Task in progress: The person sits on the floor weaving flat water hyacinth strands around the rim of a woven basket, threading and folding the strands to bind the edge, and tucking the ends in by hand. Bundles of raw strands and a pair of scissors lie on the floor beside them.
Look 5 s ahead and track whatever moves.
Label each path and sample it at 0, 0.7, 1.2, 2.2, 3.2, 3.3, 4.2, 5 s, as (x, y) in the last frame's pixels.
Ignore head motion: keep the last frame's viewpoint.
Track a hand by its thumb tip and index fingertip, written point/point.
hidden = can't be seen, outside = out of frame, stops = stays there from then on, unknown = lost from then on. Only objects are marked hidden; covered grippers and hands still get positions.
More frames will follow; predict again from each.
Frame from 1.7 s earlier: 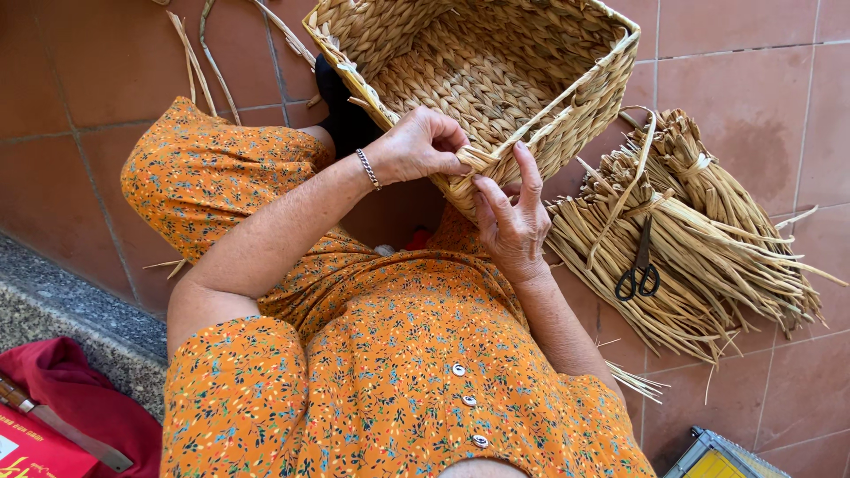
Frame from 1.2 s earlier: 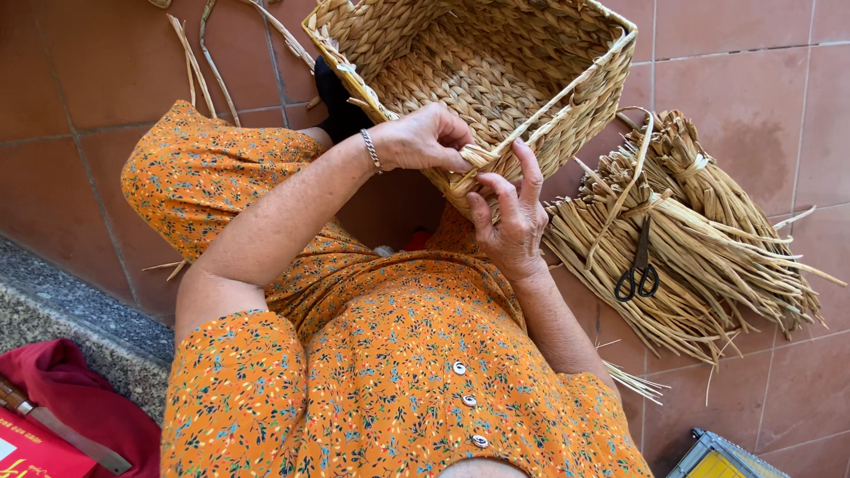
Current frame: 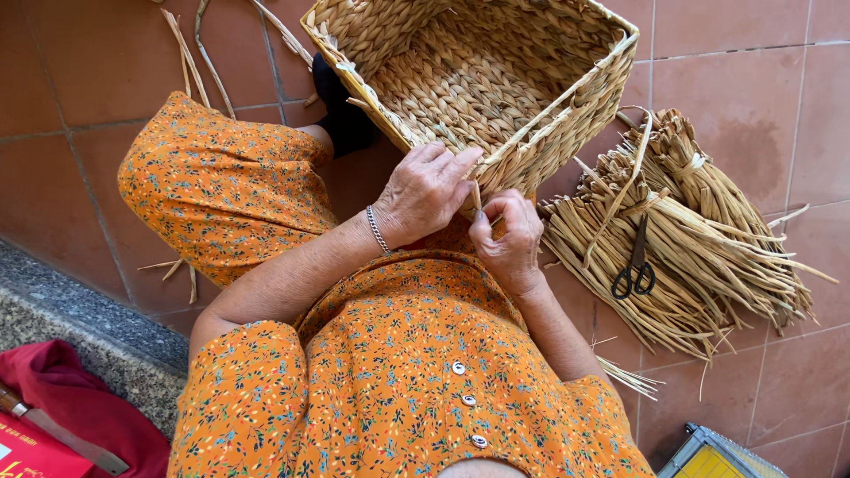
short water hyacinth strand: (477, 197) (466, 189) (468, 199) (465, 168) (473, 172) (465, 167) stops
left hand: (474, 186)/(474, 163) (470, 175)/(461, 165) (466, 190)/(465, 178) (455, 165)/(457, 158) (466, 182)/(468, 170) (459, 159)/(457, 149) (446, 161)/(451, 158) (458, 168)/(463, 152)
right hand: (482, 212)/(490, 213) (469, 201)/(471, 208) (469, 216)/(474, 224) (474, 176)/(482, 165) (479, 187)/(477, 173) (480, 188)/(480, 168) (466, 182)/(486, 186) (466, 184)/(478, 180)

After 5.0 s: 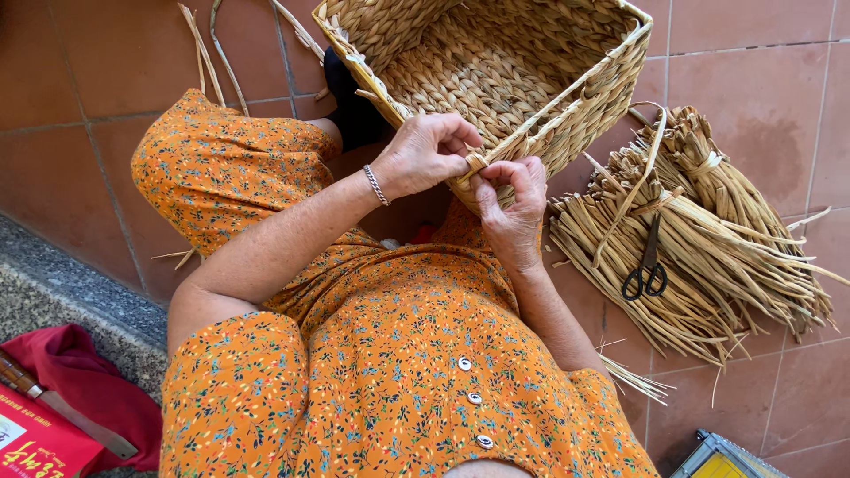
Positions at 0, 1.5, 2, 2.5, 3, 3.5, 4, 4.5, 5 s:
rectangular woven basket: (483, 80) (486, 81) (486, 82) (486, 80) (484, 82) (482, 88) (477, 87) (459, 71) (468, 55)
short water hyacinth strand: (475, 163) (477, 167) (483, 184) (476, 179) (473, 185) (463, 191) hidden hidden hidden
left hand: (467, 162)/(472, 147) (475, 164)/(481, 155) (470, 186)/(470, 170) (467, 187)/(465, 165) (464, 190)/(465, 169) (457, 183)/(453, 174) (451, 169)/(444, 162) (434, 166)/(439, 152) (501, 122)/(494, 113)
right hand: (474, 178)/(487, 174) (480, 183)/(485, 181) (491, 194)/(494, 192) (471, 192)/(471, 207) (470, 198)/(478, 209) (476, 200)/(485, 214) (488, 208)/(502, 208) (451, 217)/(521, 175) (512, 171)/(562, 137)

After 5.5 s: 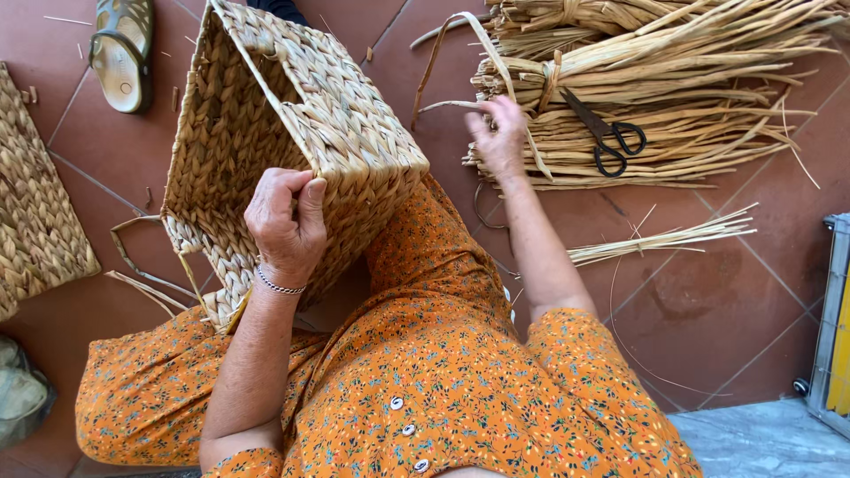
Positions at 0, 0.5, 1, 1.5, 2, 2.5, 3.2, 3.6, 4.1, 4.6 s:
rectangular woven basket: (286, 153) (279, 150) (284, 177) (284, 177) (284, 177) (280, 185) (279, 198) (280, 191) stops
long flat water hyacinth strand: (502, 69) (496, 31) (393, 160) (404, 176) (475, 224) (427, 207) (360, 228) (363, 227) (399, 218) (402, 218)
left hand: (319, 176)/(307, 179) (336, 173)/(310, 149) (390, 141)/(411, 138) (446, 183)/(462, 182) (369, 164)/(349, 155) (363, 199)/(344, 200) (367, 235)/(359, 236) (370, 222)/(363, 206) (376, 212)/(381, 200) (379, 206)/(378, 195)
right hand: (465, 113)/(475, 100) (522, 122)/(519, 100) (515, 225)/(499, 216) (480, 203)/(471, 179) (445, 125)/(436, 123) (394, 159)/(384, 154) (394, 201)/(388, 195) (388, 204)/(390, 198) (389, 200)/(398, 196) (388, 190)/(396, 194)

